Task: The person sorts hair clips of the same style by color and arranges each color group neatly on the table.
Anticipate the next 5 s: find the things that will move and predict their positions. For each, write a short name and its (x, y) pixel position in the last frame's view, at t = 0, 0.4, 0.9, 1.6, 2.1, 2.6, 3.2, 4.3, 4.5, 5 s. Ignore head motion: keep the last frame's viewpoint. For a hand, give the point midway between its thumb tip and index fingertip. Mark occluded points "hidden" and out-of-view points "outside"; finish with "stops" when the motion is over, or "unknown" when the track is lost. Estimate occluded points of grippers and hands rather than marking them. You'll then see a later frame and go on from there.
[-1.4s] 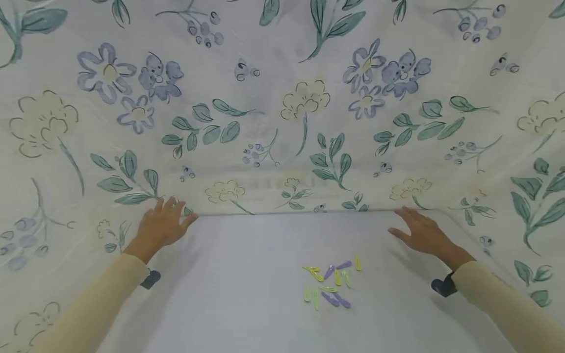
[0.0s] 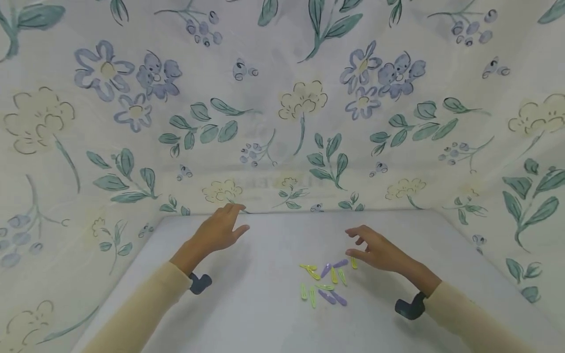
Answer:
yellow hair clip: (314, 275) (314, 275) (314, 275) (314, 275) (314, 275) (316, 273) (314, 272) (313, 272) (312, 272) (293, 260)
left hand: (240, 217) (257, 227) (282, 247) (300, 263) (303, 269) (304, 275) (309, 277) (308, 276) (307, 276) (288, 264)
right hand: (341, 244) (335, 254) (345, 258) stops

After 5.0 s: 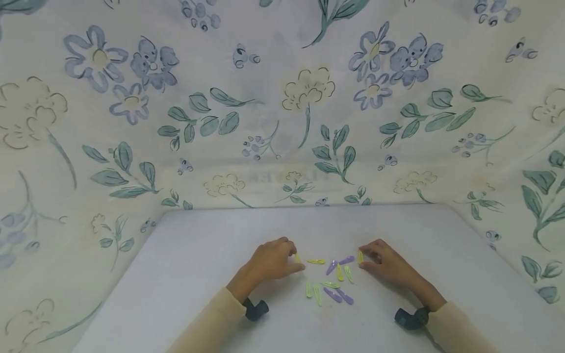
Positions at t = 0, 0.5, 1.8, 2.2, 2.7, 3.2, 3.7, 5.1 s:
yellow hair clip: (298, 258) (260, 245) (244, 246) stops
yellow hair clip: (360, 257) (360, 257) (360, 257) (360, 257) (360, 257) (360, 257) (360, 255) (295, 230)
left hand: (293, 262) (255, 249) (238, 250) stops
right hand: (354, 258) (354, 259) (353, 258) (354, 258) (354, 258) (354, 257) (356, 255) (290, 232)

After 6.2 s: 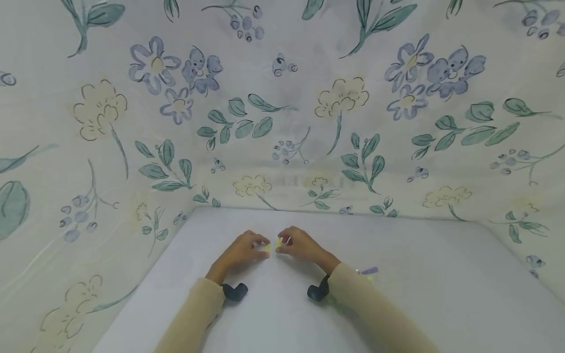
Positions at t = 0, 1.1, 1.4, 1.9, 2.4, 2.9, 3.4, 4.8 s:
right hand: (272, 245) (268, 248) (267, 249) (267, 248) (291, 237) (346, 258) (359, 278) (356, 280)

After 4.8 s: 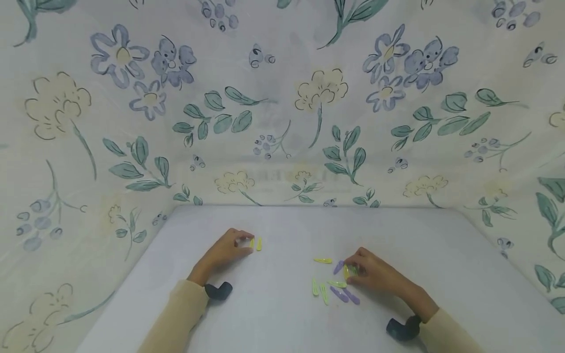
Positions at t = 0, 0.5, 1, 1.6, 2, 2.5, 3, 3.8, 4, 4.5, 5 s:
yellow hair clip: (346, 273) (347, 268) (349, 259) (347, 257) (340, 253) (328, 245) (311, 236) (276, 234) (269, 237) (267, 242) (265, 244)
right hand: (339, 273) (341, 271) (344, 261) (341, 260) (334, 255) (321, 247) (303, 238) (268, 238) (263, 239) (259, 244) (258, 245)

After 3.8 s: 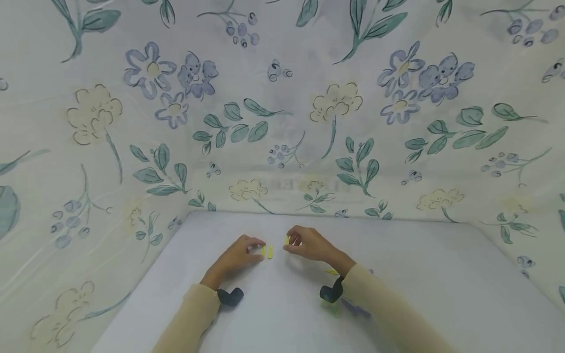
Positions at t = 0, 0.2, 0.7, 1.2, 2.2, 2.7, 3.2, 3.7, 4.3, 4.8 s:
yellow hair clip: (288, 241) (282, 244) (279, 249) stops
right hand: (280, 245) (275, 246) (271, 250) (270, 252) (270, 253) (271, 254) (272, 252) (291, 241) (319, 259) (325, 269)

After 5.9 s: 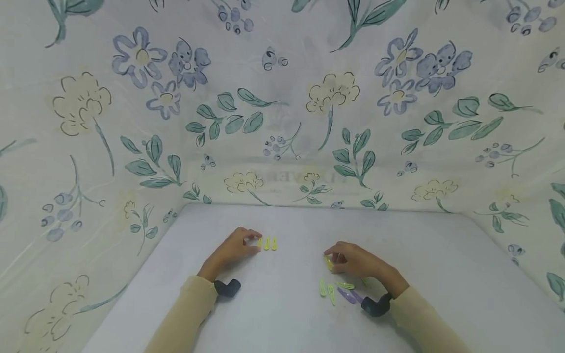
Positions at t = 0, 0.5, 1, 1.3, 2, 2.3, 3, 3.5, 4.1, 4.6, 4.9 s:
yellow hair clip: (329, 262) (329, 262) (329, 263) (328, 259) (317, 255) (311, 250) (295, 247) (287, 240) (285, 241) stops
right hand: (323, 264) (322, 265) (323, 264) (322, 261) (311, 255) (305, 250) (289, 248) (281, 242) (276, 243) stops

